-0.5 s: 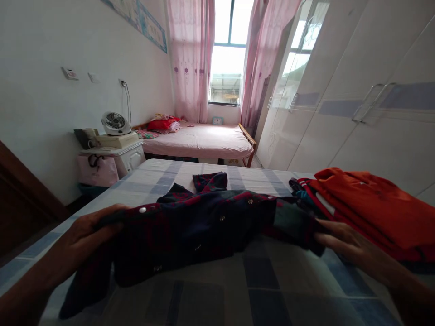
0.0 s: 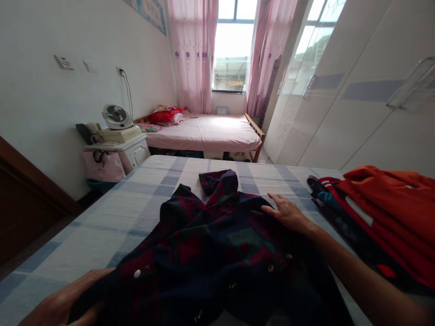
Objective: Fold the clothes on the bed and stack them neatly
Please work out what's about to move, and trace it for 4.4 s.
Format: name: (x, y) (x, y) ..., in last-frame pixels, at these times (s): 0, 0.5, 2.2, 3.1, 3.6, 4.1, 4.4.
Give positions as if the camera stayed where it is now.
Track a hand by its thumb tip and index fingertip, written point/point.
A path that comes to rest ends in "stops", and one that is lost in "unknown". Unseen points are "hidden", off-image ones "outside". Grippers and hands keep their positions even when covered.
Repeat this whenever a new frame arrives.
dark plaid button-up shirt: (223, 222) (229, 203) (233, 242) (235, 244) (231, 244) (226, 243) (231, 241)
right hand: (263, 206)/(264, 199) (312, 160)/(313, 160) (297, 209)/(294, 213) unknown

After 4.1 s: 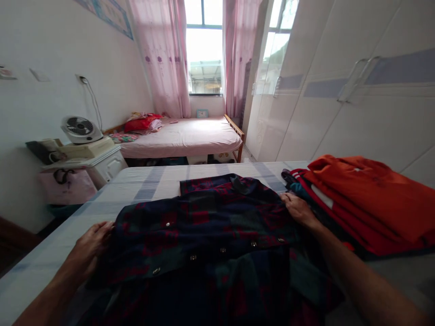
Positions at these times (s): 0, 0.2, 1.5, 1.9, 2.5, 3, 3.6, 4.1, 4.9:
dark plaid button-up shirt: (211, 249) (212, 247) (198, 152) (200, 214) (211, 228) (208, 232) (211, 227) (205, 228) (206, 230)
right hand: (279, 195)/(278, 199) (274, 193)/(276, 199) (295, 118)/(292, 111) (291, 220)/(284, 215) unknown

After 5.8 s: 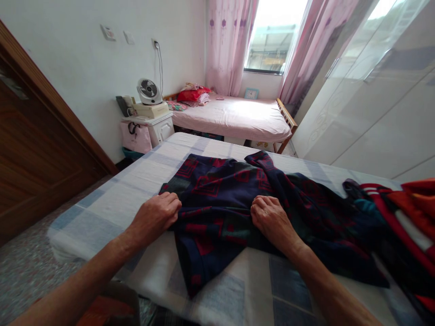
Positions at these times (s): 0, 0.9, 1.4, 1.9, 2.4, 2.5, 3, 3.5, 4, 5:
left hand: (176, 208)/(177, 212) (201, 218)/(199, 218) (196, 209)/(196, 213) (197, 206)/(198, 211) (190, 213)/(191, 214) (188, 210)/(191, 212) (193, 194)/(190, 193) (194, 218)/(200, 200) (188, 170)/(190, 167) (190, 160)/(184, 154)
right hand: (253, 210)/(251, 213) (259, 209)/(259, 208) (260, 210)/(259, 209) (260, 210)/(259, 210) (261, 212)/(259, 212) (262, 212)/(259, 212) (263, 206)/(261, 207) (246, 223)/(240, 205) (241, 226)/(234, 214) (246, 225)/(234, 214)

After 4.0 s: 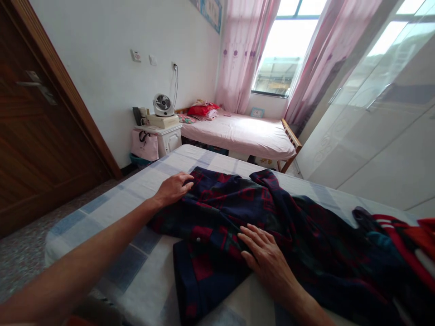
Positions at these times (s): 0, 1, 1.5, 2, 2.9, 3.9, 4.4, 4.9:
left hand: (193, 184)/(195, 181) (196, 173)/(190, 167) (184, 184)/(184, 173) (182, 216)/(192, 195) (185, 239)/(201, 228) (262, 179)/(254, 179) (271, 177)/(268, 173) (275, 174)/(272, 170)
right hand: (244, 250)/(237, 236) (248, 250)/(237, 235) (245, 251)/(237, 235) (302, 260)/(288, 245) (283, 229)/(282, 231) (346, 264)/(336, 266) stops

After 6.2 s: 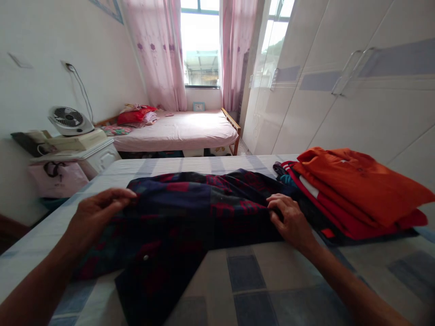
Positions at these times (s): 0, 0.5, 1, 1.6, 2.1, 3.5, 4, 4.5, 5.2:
dark plaid button-up shirt: (197, 216) (194, 216) (196, 217) (200, 214) (200, 214) (200, 219) (197, 224) (201, 220) (192, 224)
right hand: (273, 211)/(269, 210) (269, 227)/(262, 227) (247, 207)/(247, 207) (253, 207)/(250, 205) (249, 209)/(246, 200) (242, 172)/(239, 171) (245, 182)/(245, 186) (232, 187)/(239, 189) (228, 185)/(227, 187)

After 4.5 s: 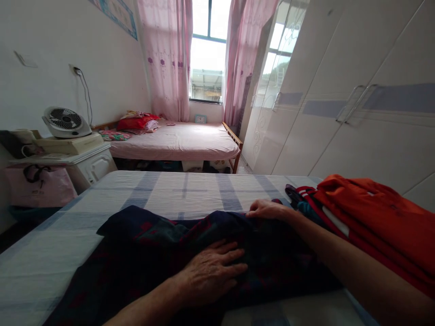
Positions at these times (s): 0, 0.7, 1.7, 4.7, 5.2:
dark plaid button-up shirt: (211, 258) (202, 265) (215, 252) (191, 289) (191, 278)
left hand: (236, 288)/(250, 270) (184, 263)/(191, 252) (129, 274)/(106, 246) unknown
right hand: (247, 216)/(255, 219) (247, 216)/(243, 216) unknown

